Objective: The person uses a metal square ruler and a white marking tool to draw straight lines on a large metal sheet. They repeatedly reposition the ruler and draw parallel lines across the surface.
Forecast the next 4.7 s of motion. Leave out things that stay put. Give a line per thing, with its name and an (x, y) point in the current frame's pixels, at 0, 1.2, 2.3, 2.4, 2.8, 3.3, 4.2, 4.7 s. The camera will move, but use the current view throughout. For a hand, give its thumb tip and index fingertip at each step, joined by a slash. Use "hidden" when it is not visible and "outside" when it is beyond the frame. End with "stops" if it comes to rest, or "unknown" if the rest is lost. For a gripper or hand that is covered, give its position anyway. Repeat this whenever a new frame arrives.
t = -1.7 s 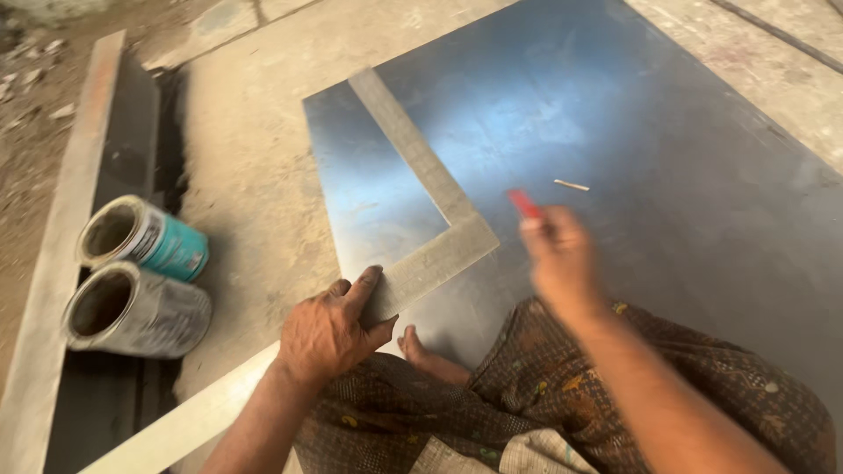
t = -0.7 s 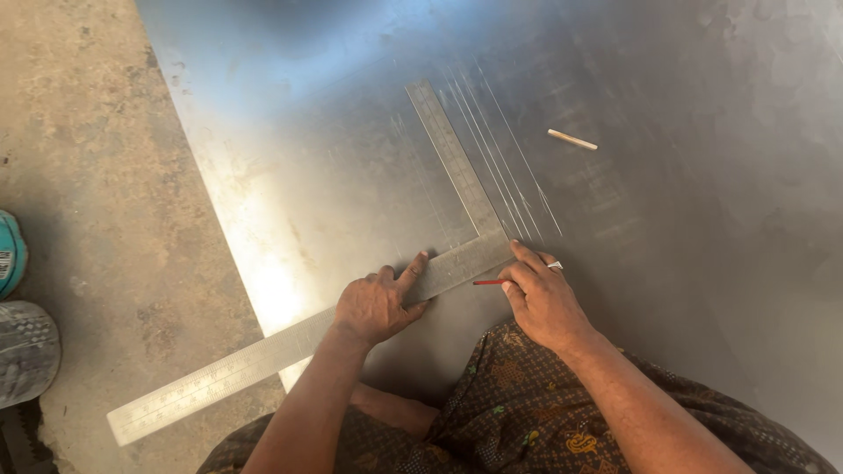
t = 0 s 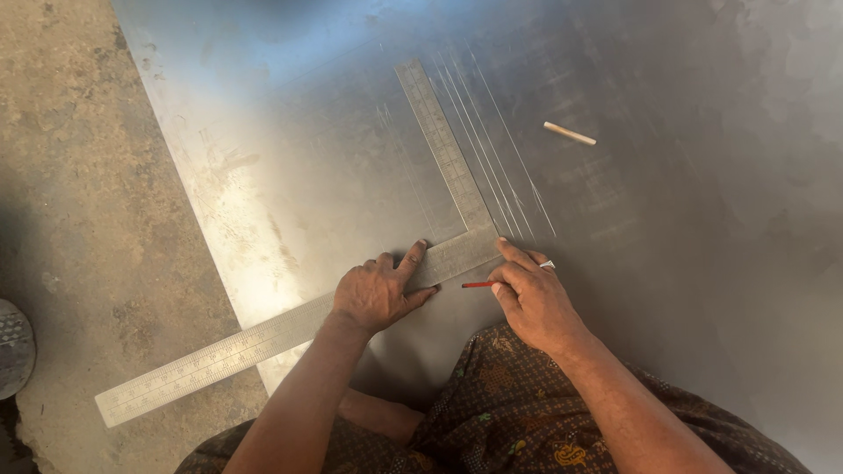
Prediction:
flat red marking tool: (479, 284) (481, 269) (482, 268) (483, 268) (484, 268) (483, 266) (483, 267) (491, 257)
right hand: (495, 287)/(495, 287) (497, 273)/(496, 274) (499, 272)/(497, 271) (499, 273)/(497, 272) (499, 273)/(496, 272) (499, 271)/(498, 271) (499, 272)/(498, 274) (507, 262)/(505, 259)

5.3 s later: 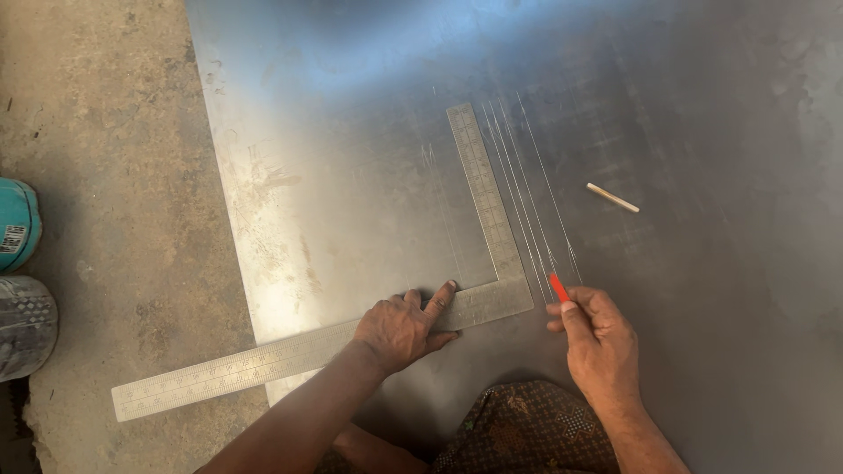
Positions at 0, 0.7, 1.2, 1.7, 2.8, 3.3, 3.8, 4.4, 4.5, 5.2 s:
flat red marking tool: (558, 288) (550, 310) hidden hidden (492, 123) (481, 110) (489, 147) (515, 173) (496, 133) (536, 289)
right hand: (570, 305)/(560, 298) (553, 312)/(543, 311) (517, 334)/(521, 327) (519, 333)/(521, 332) (494, 128)/(495, 125) (483, 117)/(486, 115) (495, 155)/(492, 144) (523, 186)/(518, 171) (501, 140)/(496, 130) (537, 289)/(532, 266)

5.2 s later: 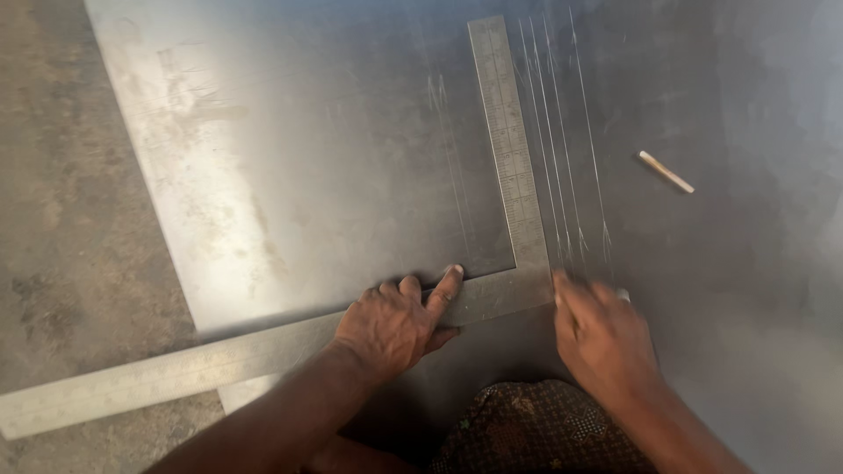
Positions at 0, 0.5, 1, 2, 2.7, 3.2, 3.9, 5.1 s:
L-shaped metal square ruler: (502, 292) (419, 295) (435, 300) stops
flat red marking tool: (556, 283) (511, 344) (472, 346) (468, 348) (468, 348) (471, 346) (500, 244) (449, 102)
left hand: (455, 335)/(455, 268) (369, 357)/(366, 279) (384, 352)/(388, 279) (388, 345)/(393, 274) stops
right hand: (558, 284)/(552, 254) (518, 352)/(519, 344) (478, 353)/(479, 345) (478, 353)/(480, 350) (480, 352)/(481, 348) (479, 352)/(477, 340) (505, 256)/(505, 244) (455, 130)/(455, 101)

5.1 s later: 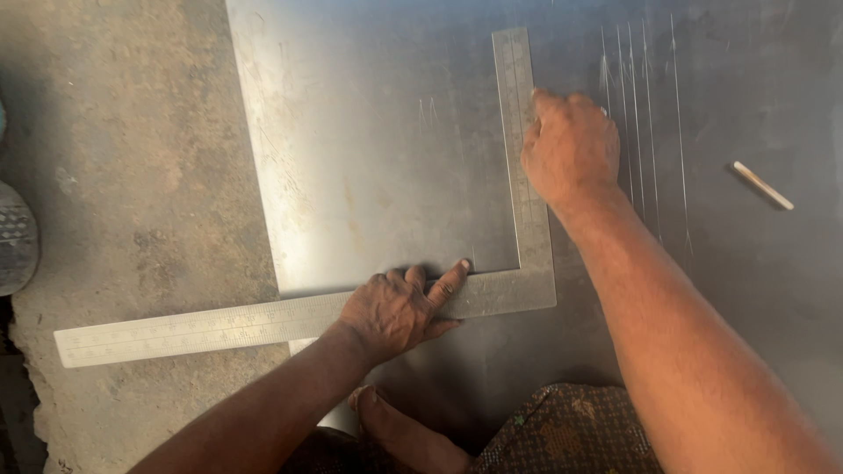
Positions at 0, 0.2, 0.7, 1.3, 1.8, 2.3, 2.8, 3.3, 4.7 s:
L-shaped metal square ruler: (507, 291) (506, 288) (507, 290) (504, 291) (489, 290) stops
flat red marking tool: (536, 100) (548, 195) (541, 88) (567, 231) (511, 330) (512, 327) (512, 320) (513, 324) (541, 108)
left hand: (454, 327)/(462, 262) (453, 327)/(462, 262) (452, 325)/(462, 262) (449, 325)/(460, 259) (434, 328)/(445, 262) (437, 330)/(450, 263) stops
right hand: (539, 127)/(541, 99) (550, 220)/(549, 186) (547, 97)/(541, 78) (570, 253)/(571, 229) (522, 339)/(526, 332) (520, 336)/(525, 330) (523, 330)/(527, 326) (523, 332)/(527, 326) (548, 123)/(550, 114)

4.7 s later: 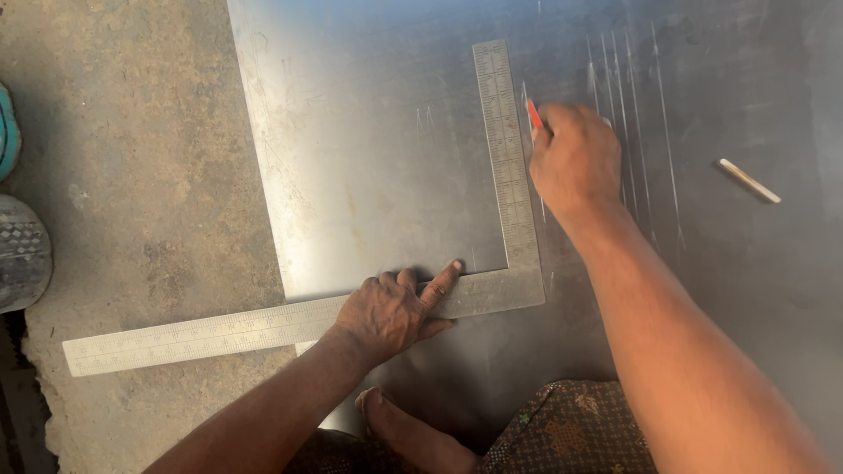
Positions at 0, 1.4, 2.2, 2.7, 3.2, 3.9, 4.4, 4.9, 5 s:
L-shaped metal square ruler: (497, 290) (498, 290) (417, 283) (417, 300) stops
flat red marking tool: (535, 115) (515, 81) (488, 339) (441, 357) (441, 356) (446, 350) (443, 354) (442, 354) (454, 329)
left hand: (447, 329)/(456, 265) (446, 325)/(456, 261) (364, 330)/(370, 260) (370, 340)/(379, 277) stops
right hand: (542, 128)/(544, 119) (526, 96)/(523, 88) (497, 349)/(502, 338) (450, 366)/(457, 357) (449, 363)/(453, 357) (451, 359)/(455, 349) (452, 361)/(457, 353) (449, 358)/(457, 349) (459, 338)/(464, 332)

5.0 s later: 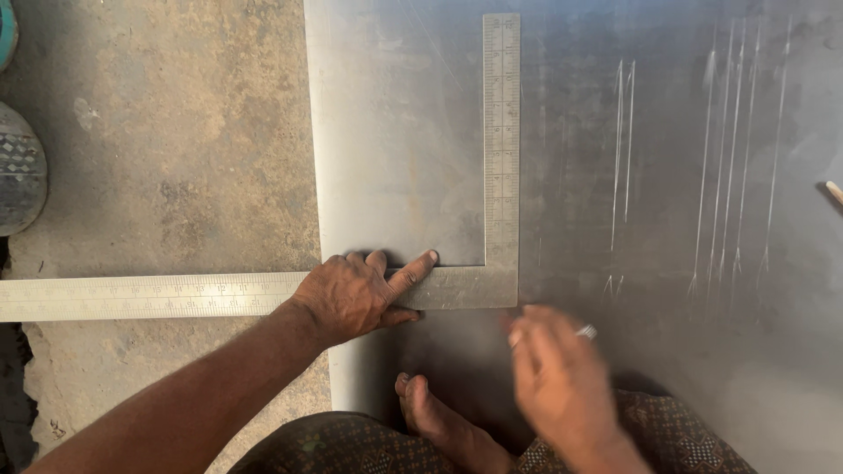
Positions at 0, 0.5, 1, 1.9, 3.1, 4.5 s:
flat red marking tool: (508, 323) (535, 77) (526, 86) (531, 75) (491, 335) (488, 338)
right hand: (516, 334)/(518, 327) (540, 93)/(542, 82) (528, 101)/(532, 92) (534, 91)/(534, 89) (498, 344)/(501, 340) (497, 343)/(500, 338)

